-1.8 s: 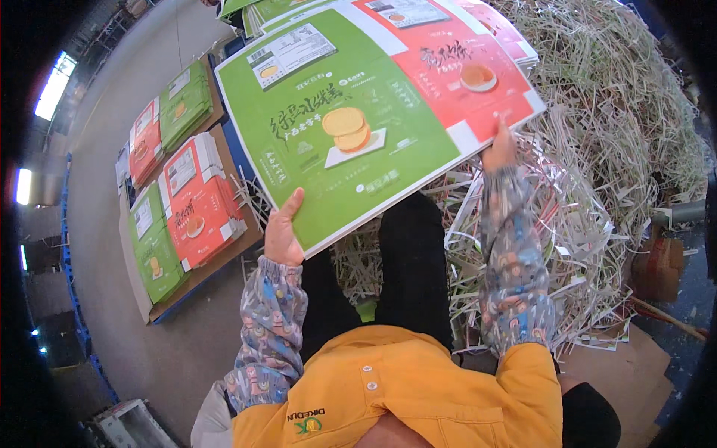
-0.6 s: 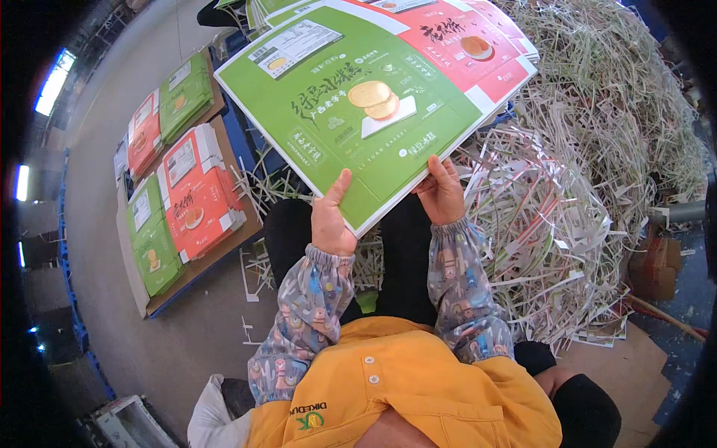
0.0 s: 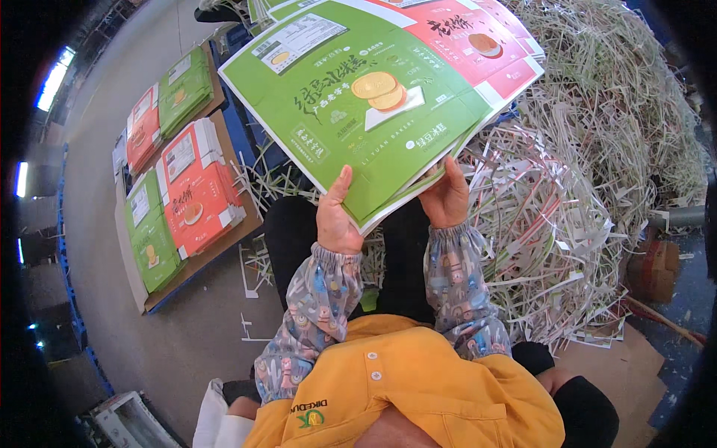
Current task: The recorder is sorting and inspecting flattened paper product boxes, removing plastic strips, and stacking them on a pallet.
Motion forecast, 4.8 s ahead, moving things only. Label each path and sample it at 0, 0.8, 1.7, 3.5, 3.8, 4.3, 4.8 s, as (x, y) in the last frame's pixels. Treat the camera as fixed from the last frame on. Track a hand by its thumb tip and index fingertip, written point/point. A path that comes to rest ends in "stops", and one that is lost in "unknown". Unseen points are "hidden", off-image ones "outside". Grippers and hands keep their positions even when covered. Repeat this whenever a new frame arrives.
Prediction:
bunch of cardboard trim strips: (412, 193) (407, 196) (411, 194) (394, 197) (390, 205) (340, 186) (338, 185)
left hand: (345, 169)/(355, 155) (342, 164)/(354, 149) (353, 168)/(351, 152) (348, 164)/(357, 149) (351, 164)/(362, 148) (392, 215)/(390, 181) (390, 211)/(393, 196)
right hand: (451, 160)/(438, 144) (451, 155)/(440, 156) (432, 158)/(428, 158) (436, 147)/(472, 143) (442, 155)/(424, 138) (435, 111)/(431, 104) (449, 112)/(441, 107)

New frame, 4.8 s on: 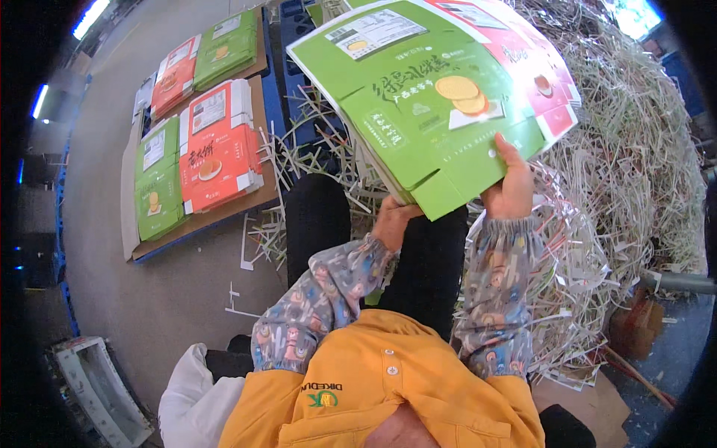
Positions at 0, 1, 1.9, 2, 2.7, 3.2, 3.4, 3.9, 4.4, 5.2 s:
stack of green flattened boxes: (420, 90) (428, 105) (431, 108) (433, 109) (431, 112) (430, 117) (435, 119) (434, 124) (434, 122) (450, 138)
stack of red flattened boxes: (524, 62) (516, 65) (515, 61) (515, 62) (513, 58) (505, 57) (506, 57) (500, 53) (504, 57) (509, 55)
bunch of cardboard trim strips: (379, 174) (359, 163) (361, 169) (365, 177) (364, 194) (362, 194) (345, 176) (357, 183) (354, 183) (386, 208)
left hand: (423, 211)/(429, 197) (356, 148)/(364, 144) (358, 149)/(366, 151) (359, 153)/(367, 155) (339, 183)/(348, 176) (299, 90)/(305, 93) (297, 105)/(299, 110) (280, 66)/(294, 68) (281, 66)/(290, 63) (263, 78)/(252, 71)
right hand: (505, 134)/(496, 128) (512, 164)/(498, 156) (520, 176)/(505, 166) (522, 178)/(507, 168) (528, 170)/(512, 158) (522, 172)/(509, 162) (526, 176)/(513, 166) (520, 180)/(505, 172) (522, 182)/(514, 171) (535, 188)/(517, 179)

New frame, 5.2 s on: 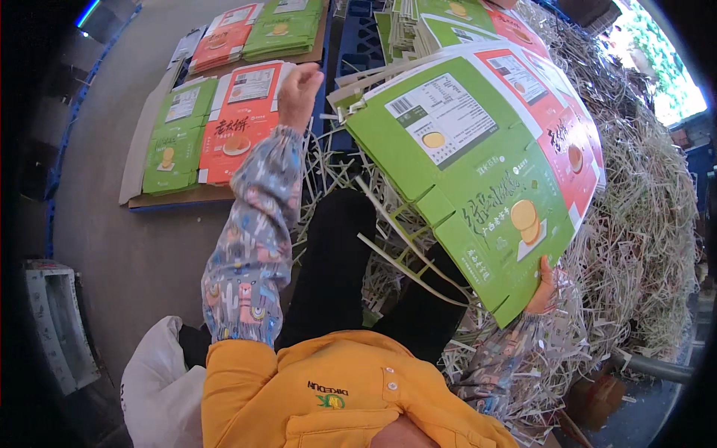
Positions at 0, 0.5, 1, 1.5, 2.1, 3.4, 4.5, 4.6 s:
stack of green flattened boxes: (484, 193) (488, 188) (492, 186) (490, 182) (464, 171) (450, 160) stops
stack of red flattened boxes: (560, 132) (558, 130) (560, 134) (558, 140) (567, 154) (546, 145) (553, 159) (552, 160)
bunch of cardboard trim strips: (406, 241) (405, 242) (417, 250) (417, 247) (411, 276) (405, 262) (416, 273) (416, 279)
left hand: (325, 78)/(315, 66) (354, 131)/(363, 114) (306, 123)/(306, 104) (350, 82)/(363, 82) (443, 235)/(451, 219) (372, 171)/(376, 173) (364, 251)/(371, 244) (396, 262)/(405, 255)
right hand: (546, 259)/(532, 246) (550, 255)/(536, 243) (558, 252)/(544, 240) (555, 249)/(541, 239) (527, 251)/(516, 236) (514, 248)/(503, 236) (522, 247)/(512, 233) (522, 247)/(512, 233)

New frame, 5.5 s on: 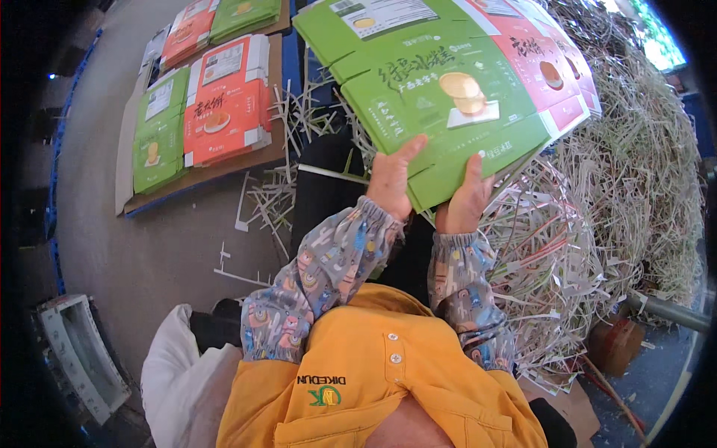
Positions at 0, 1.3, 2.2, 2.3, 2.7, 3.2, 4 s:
stack of green flattened boxes: (423, 73) (402, 61) (351, 69) (356, 69) (364, 72) (347, 48) (280, 36)
stack of red flattened boxes: (532, 54) (561, 47) (517, 69) (517, 69) (515, 47) stops
bunch of cardboard trim strips: (431, 215) (479, 170) (456, 178) (454, 179) (422, 169) stops
left hand: (422, 137)/(422, 126) (350, 96)/(354, 87) (291, 129)/(293, 115) (294, 127)/(296, 114) (297, 127)/(301, 116) (263, 91)/(270, 83) (175, 72)/(191, 57)
right hand: (482, 158)/(483, 145) (560, 122)/(567, 117) (540, 137)/(535, 131) (545, 137)/(541, 133) (465, 24)/(473, 3) (439, 13)/(439, 3) (414, 11)/outside

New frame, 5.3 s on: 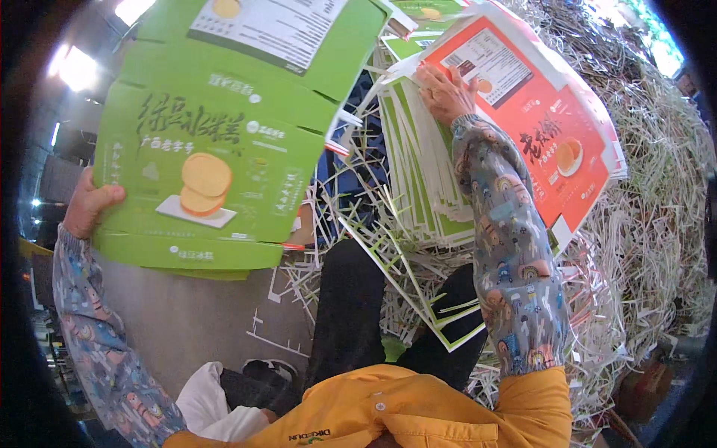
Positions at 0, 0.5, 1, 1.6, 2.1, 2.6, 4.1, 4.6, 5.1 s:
stack of green flattened boxes: (218, 129) (255, 148) (263, 168) (330, 210) (351, 225) (349, 231) (324, 230) (319, 225) (293, 269)
left hand: (116, 192)/(125, 172) (139, 217)/(148, 188) (149, 256)/(157, 215) (256, 274)/(264, 253) (288, 279)/(299, 263) (291, 281)/(296, 263) (261, 292)/(259, 268) (264, 302)/(263, 281) (232, 341)/(226, 315)
right hand: (421, 90)/(422, 69) (390, 74)/(403, 26) (397, 61)/(392, 36) (494, 215)/(436, 228) (462, 264)/(457, 261) (454, 285)/(451, 289) (460, 112)/(464, 70) (412, 89)/(408, 84) (437, 76)/(437, 53)

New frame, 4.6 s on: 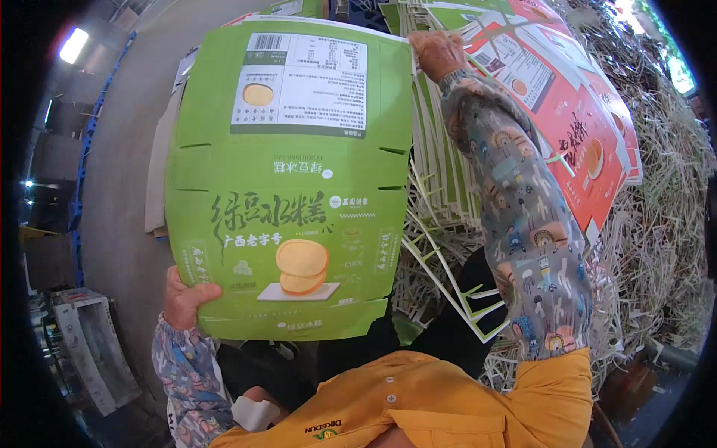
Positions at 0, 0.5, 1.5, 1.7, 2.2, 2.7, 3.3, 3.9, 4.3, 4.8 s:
stack of green flattened boxes: (291, 196) (259, 250) (267, 134) (407, 34) (544, 202) (544, 229) (611, 172) (599, 99) (606, 86) (595, 92)
left hand: (217, 289)/(218, 262) (182, 334)/(177, 301) (150, 293)/(159, 232) (274, 313)/(237, 221) (511, 265)/(510, 247) (467, 92)/(448, 64) (483, 77)/(475, 56) (499, 46)/(491, 9) (514, 21)/outside (497, 34)/(492, 9)
right hand: (422, 48)/(418, 42) (453, 37)/(455, 12) (445, 421)/(399, 297) (587, 406)/(604, 305) (556, 288)/(564, 276) (572, 313)/(568, 299) (635, 279)/(641, 267) (649, 184)/(653, 173) (655, 171)/(660, 162) (650, 174)/(656, 165)

